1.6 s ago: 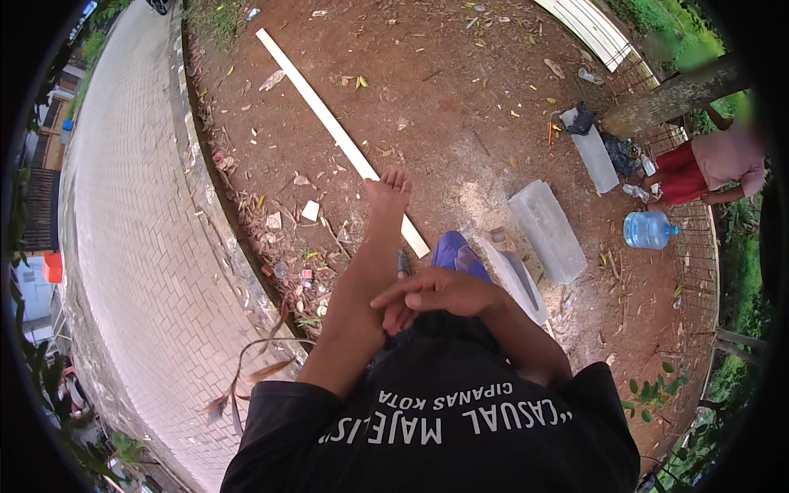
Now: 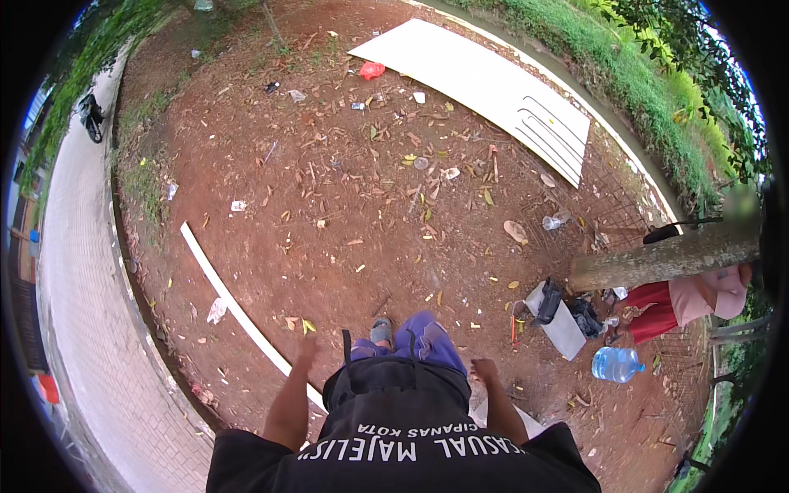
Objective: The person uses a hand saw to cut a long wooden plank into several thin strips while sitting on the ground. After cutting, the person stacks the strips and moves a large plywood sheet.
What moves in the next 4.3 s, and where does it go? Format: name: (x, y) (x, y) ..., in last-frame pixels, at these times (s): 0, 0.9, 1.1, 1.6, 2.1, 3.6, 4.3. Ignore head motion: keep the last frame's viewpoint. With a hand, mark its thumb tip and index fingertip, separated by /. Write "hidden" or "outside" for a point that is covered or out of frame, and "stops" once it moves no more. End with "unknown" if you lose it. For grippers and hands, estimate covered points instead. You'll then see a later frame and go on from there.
large plywood sheet: (481, 84) (481, 84) (481, 84) (481, 84) (481, 84) (476, 90) (495, 58)
left hand: (317, 350)/(310, 344) (351, 189)/(349, 196) (347, 145)/(342, 151) (397, 64)/(390, 68) (422, 78)/(417, 76) (428, 92)/(426, 100) (451, 61)/(450, 64)
right hand: (465, 366)/(465, 364) (466, 118)/(467, 125) (445, 109)/(448, 116) (448, 66)/(447, 71) (465, 71)/(466, 74) (454, 69)/(454, 73) (453, 78)/(452, 84)

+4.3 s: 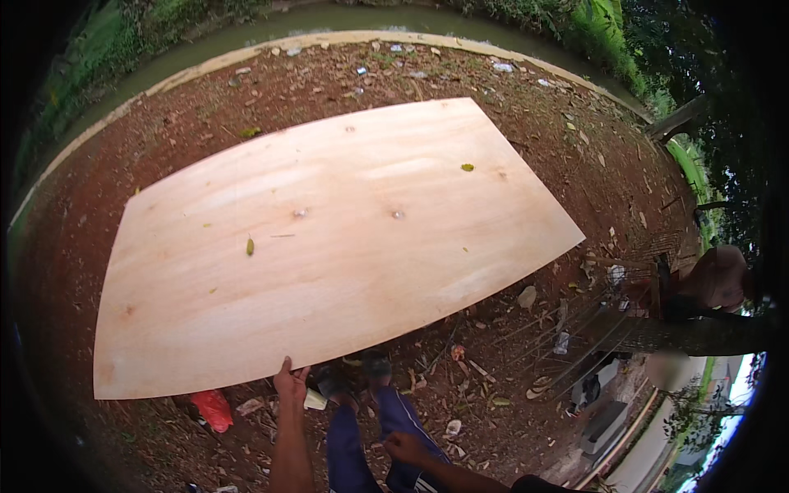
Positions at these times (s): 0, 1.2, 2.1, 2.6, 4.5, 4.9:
large plywood sheet: (327, 240) (396, 133) (468, 136) (155, 327) hidden hidden
right hand: (383, 444)/(388, 442) (487, 402)/(483, 399) (575, 364)/(573, 357) (698, 201)/(713, 159) outside outside

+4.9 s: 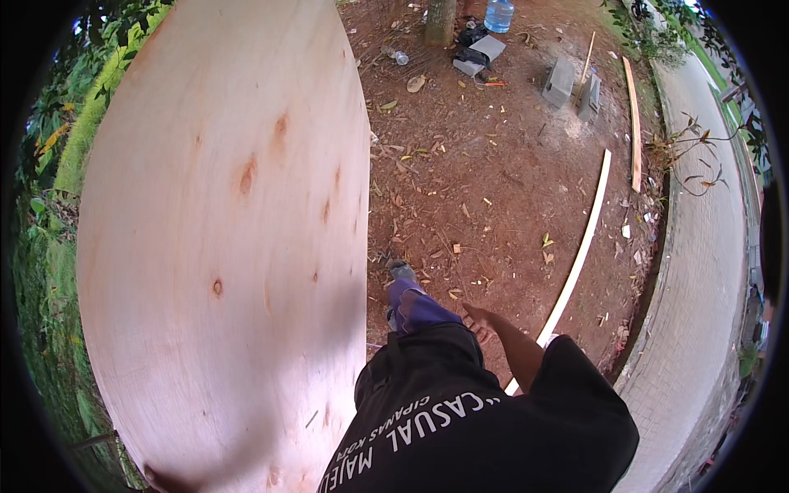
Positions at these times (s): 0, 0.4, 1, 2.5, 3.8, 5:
large plywood sheet: (228, 246) (272, 240) (396, 140) (487, 47) (583, 110) (479, 247)
left hand: (144, 467)/(171, 492) (151, 467)/(174, 492) (162, 360)/(166, 410) (400, 2)/(369, 18) (564, 119)/(543, 117) (642, 360)/(637, 364)
right hand: (461, 302)/(463, 320) (467, 316)/(472, 325) (538, 294)/(541, 289) (578, 235)/(578, 243) (624, 267)/(621, 263) (677, 301)/(673, 297)

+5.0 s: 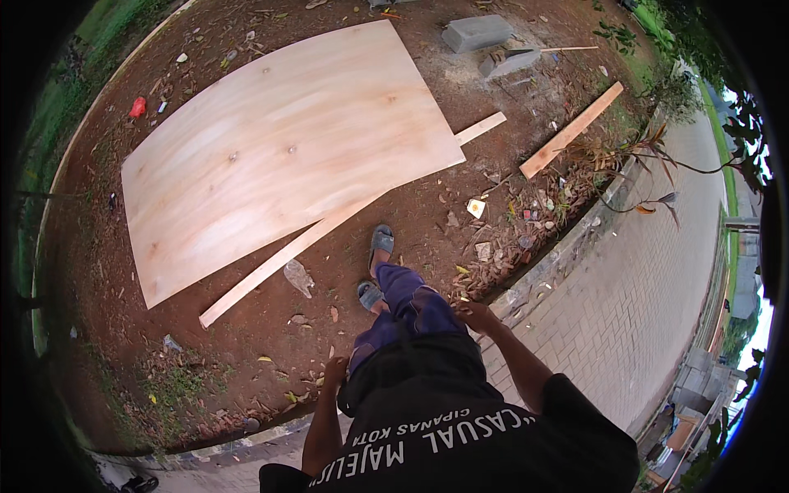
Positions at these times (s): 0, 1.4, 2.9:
left hand: (347, 356)/(345, 359) (321, 339)/(325, 344) (413, 202)/(403, 211)
right hand: (456, 314)/(457, 306) (476, 271)/(473, 264) (542, 218)/(538, 222)

